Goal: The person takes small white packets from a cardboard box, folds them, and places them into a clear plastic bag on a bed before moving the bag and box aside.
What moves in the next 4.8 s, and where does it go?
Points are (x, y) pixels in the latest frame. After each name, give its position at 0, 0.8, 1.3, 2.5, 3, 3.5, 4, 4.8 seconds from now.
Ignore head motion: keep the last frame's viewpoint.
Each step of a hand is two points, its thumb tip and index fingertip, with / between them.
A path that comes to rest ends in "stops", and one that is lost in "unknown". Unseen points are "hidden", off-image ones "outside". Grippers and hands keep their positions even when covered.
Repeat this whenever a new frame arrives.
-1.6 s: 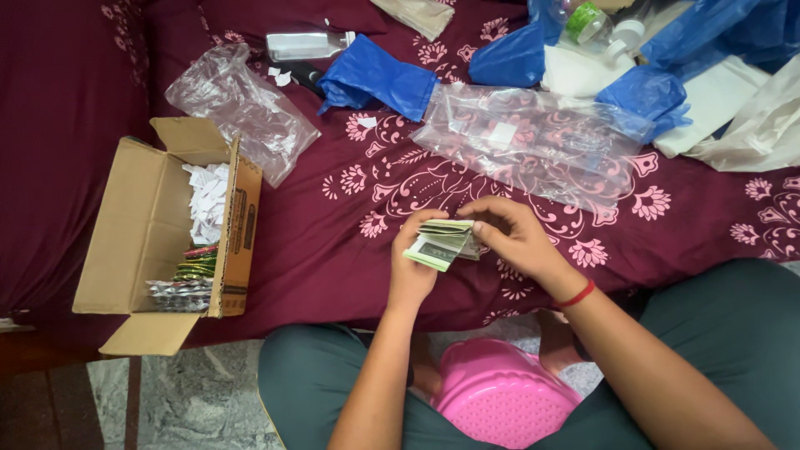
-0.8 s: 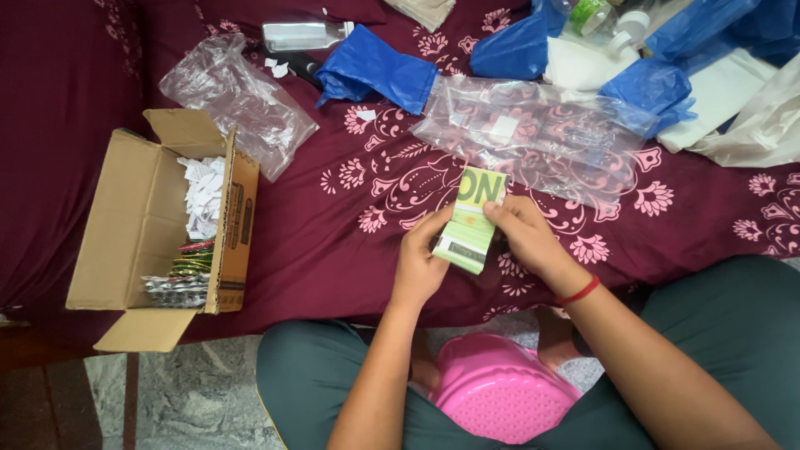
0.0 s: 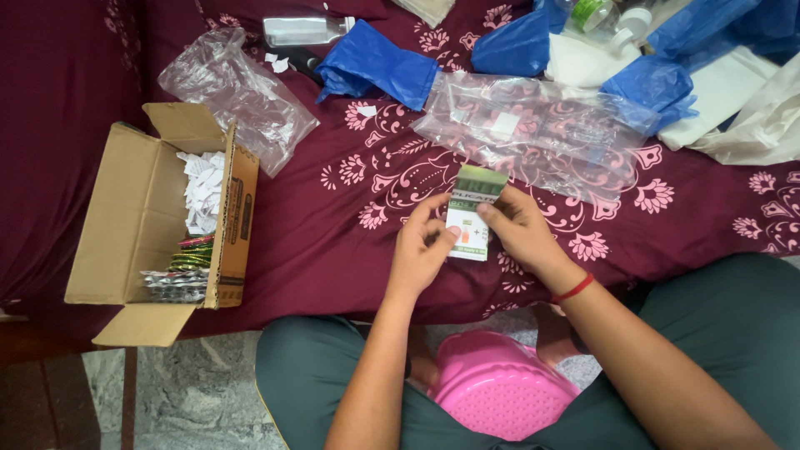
green and white printed carton: (472, 212) (461, 223) (466, 221) (462, 225) (460, 228) (459, 221) (464, 224) (453, 230)
left hand: (456, 230)/(449, 197) (436, 215)/(443, 199) (441, 218)/(446, 199) (444, 219)/(449, 206) (442, 221)/(452, 213) (452, 229)/(456, 204) (455, 231)/(458, 206) (450, 222)/(457, 232)
right hand: (480, 207)/(470, 193) (468, 222)/(464, 196) (466, 221)/(463, 197) (473, 218)/(463, 208) (483, 221)/(466, 220) (468, 227)/(450, 208) (461, 238)/(455, 222) (470, 215)/(466, 239)

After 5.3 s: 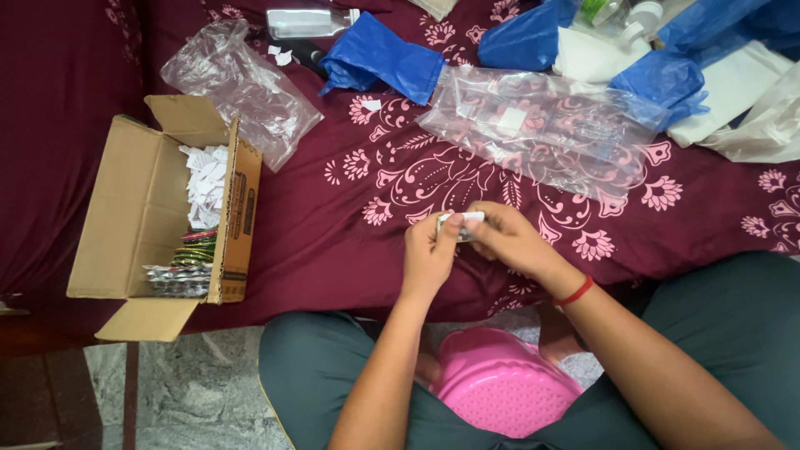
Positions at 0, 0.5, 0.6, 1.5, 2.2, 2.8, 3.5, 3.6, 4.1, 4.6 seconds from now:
green and white printed carton: (461, 225) (459, 238) (457, 246) (440, 273) (469, 229) (476, 223) (212, 180) (208, 177) (189, 170) (189, 170)
bunch of white paper scraps: (280, 55) (280, 55) (280, 55) (280, 55) (280, 55) (280, 55) (280, 55) (280, 55) (280, 55) (260, 34)
small crumpled clear plastic bag: (244, 89) (244, 89) (244, 89) (244, 89) (244, 89) (244, 89) (244, 89) (244, 89) (244, 89) (181, 68)
left hand: (458, 215)/(462, 229) (437, 206)/(443, 236) (433, 206)/(440, 237) (453, 228)/(509, 237) (458, 221)/(467, 221) (466, 213)/(466, 225) (213, 169)/(194, 173) (216, 173)/(191, 168) (332, 107)/(325, 85) (264, 58)/(237, 35)
right hand: (469, 222)/(468, 236) (456, 248)/(458, 249) (451, 259)/(459, 258) (432, 290)/(454, 297) (474, 230)/(469, 244) (488, 214)/(471, 228) (461, 239)/(460, 234) (460, 242)/(460, 238) (446, 270)/(448, 262) (450, 277)/(449, 262)

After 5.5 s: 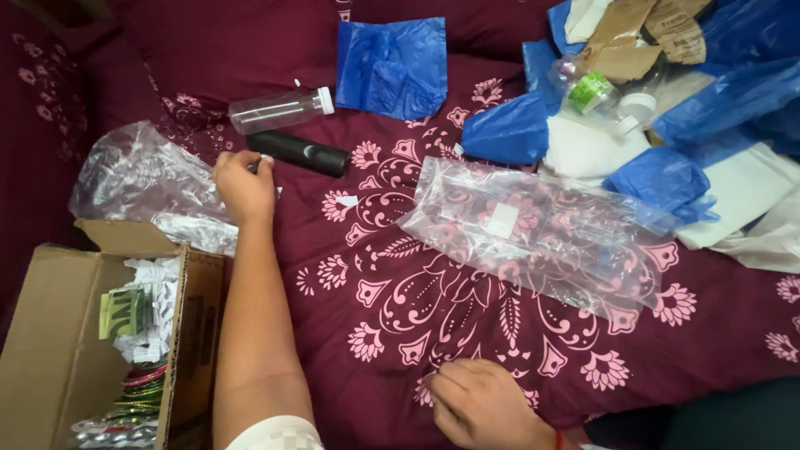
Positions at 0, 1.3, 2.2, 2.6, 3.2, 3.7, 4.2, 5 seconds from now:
bunch of white paper scraps: (252, 166) (246, 151) (396, 318) (514, 449) (525, 424) (528, 415) (524, 434) (465, 396)
small white paper scrap: (348, 200) (348, 200) (348, 200) (348, 200) (342, 196) (393, 255) (454, 326) hidden
left hand: (271, 161)/(257, 158) (245, 158)/(242, 158) (498, 371)/(500, 353) (440, 333)/(439, 321) (348, 189)/(346, 186) (363, 167)/(363, 164) (442, 324)/(445, 324) (423, 335)/(453, 315)
right hand: (437, 401)/(435, 388) (437, 400)/(431, 385) (487, 303)/(457, 315) (482, 306)/(478, 326) (477, 306)/(475, 327) (471, 306)/(471, 328) (485, 292)/(481, 312) (447, 370)/(447, 362)

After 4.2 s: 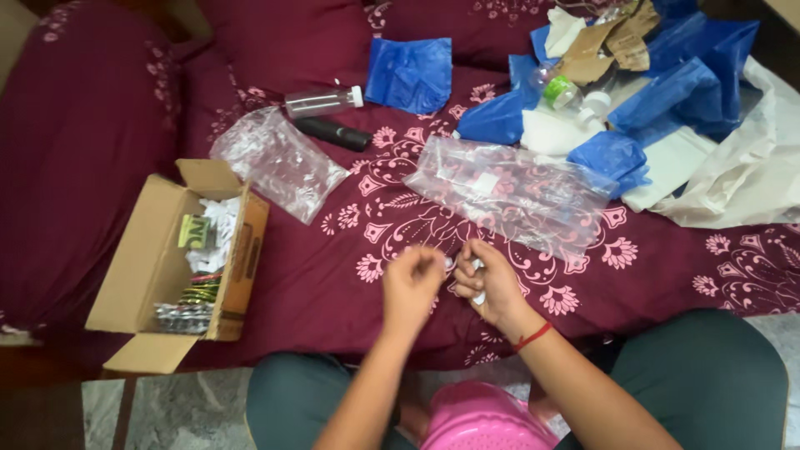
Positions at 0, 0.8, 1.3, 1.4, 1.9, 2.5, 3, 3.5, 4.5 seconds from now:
bunch of white paper scraps: (479, 290) (449, 273) (433, 263) (439, 265) (449, 260) (440, 265) (450, 269) stops
left hand: (438, 262)/(441, 261) (425, 277)/(449, 261) (419, 257)/(437, 248) (426, 255)/(446, 245) (439, 260)/(458, 250) (426, 255)/(446, 245) (439, 255)/(451, 253) (450, 258)/(457, 264) (456, 263)/(455, 256)
right hand: (475, 241)/(471, 255) (437, 283)/(438, 280) (453, 281)/(446, 259) (447, 285)/(442, 255) (449, 277)/(449, 267) (464, 269)/(461, 264) (467, 258)/(470, 269) (469, 255)/(465, 265) (462, 263)/(459, 259)

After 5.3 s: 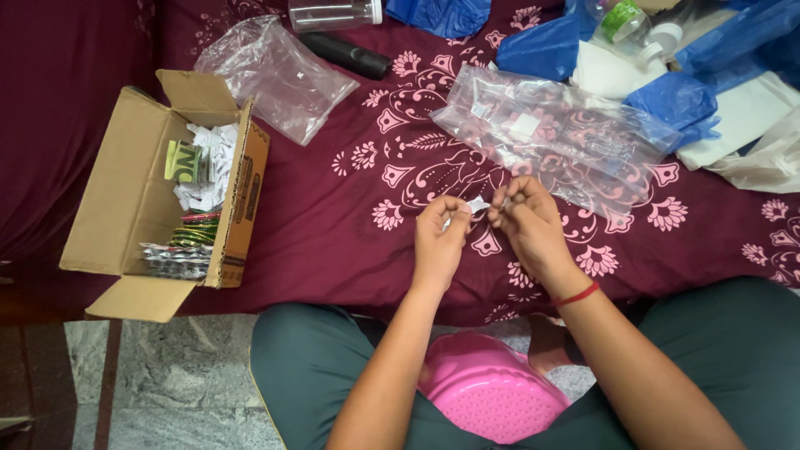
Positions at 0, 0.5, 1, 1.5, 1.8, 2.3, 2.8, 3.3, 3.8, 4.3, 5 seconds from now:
left hand: (467, 209)/(469, 213) (455, 203)/(457, 209) (465, 204)/(466, 206) (471, 208)/(473, 209) (472, 211)/(477, 211) (449, 210)/(454, 196) (458, 206)/(464, 203) (447, 204)/(455, 190) (460, 211)/(469, 188) (458, 205)/(466, 178) (474, 216)/(480, 181)
right hand: (506, 202)/(510, 191) (492, 207)/(488, 202) (484, 215)/(488, 204) (483, 210)/(486, 195) (483, 210)/(484, 206) (485, 210)/(483, 198) (483, 214)/(480, 207) (480, 217)/(477, 211) (469, 223)/(467, 214) (475, 218)/(477, 207) (482, 214)/(483, 212)

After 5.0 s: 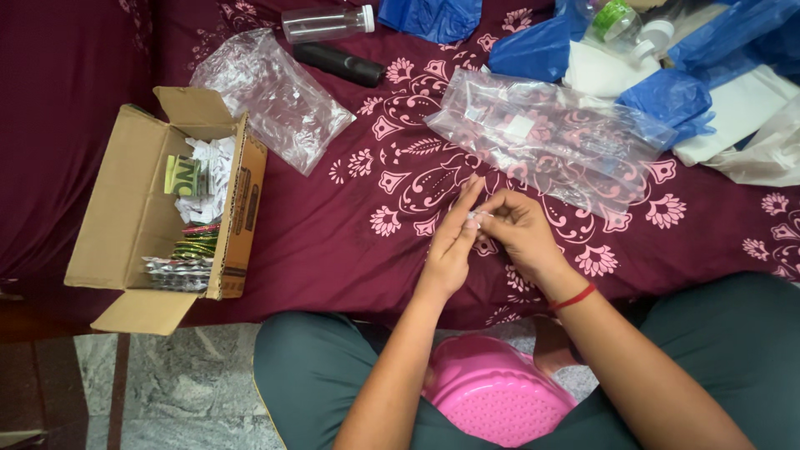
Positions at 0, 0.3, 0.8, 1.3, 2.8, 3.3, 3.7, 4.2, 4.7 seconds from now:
left hand: (472, 219)/(478, 184) (479, 222)/(479, 191) (478, 220)/(477, 212) (468, 215)/(470, 213) (419, 220)/(417, 210) (402, 207)/(400, 199) (408, 203)/(407, 201) (419, 196)/(419, 191) (427, 196)/(426, 189)
right hand: (481, 216)/(482, 214) (490, 212)/(488, 211) (489, 211)/(489, 213) (482, 214)/(477, 209) (505, 237)/(505, 233) (521, 229)/(518, 222) (487, 224)/(485, 220) (481, 238)/(475, 229) (480, 236)/(469, 213)

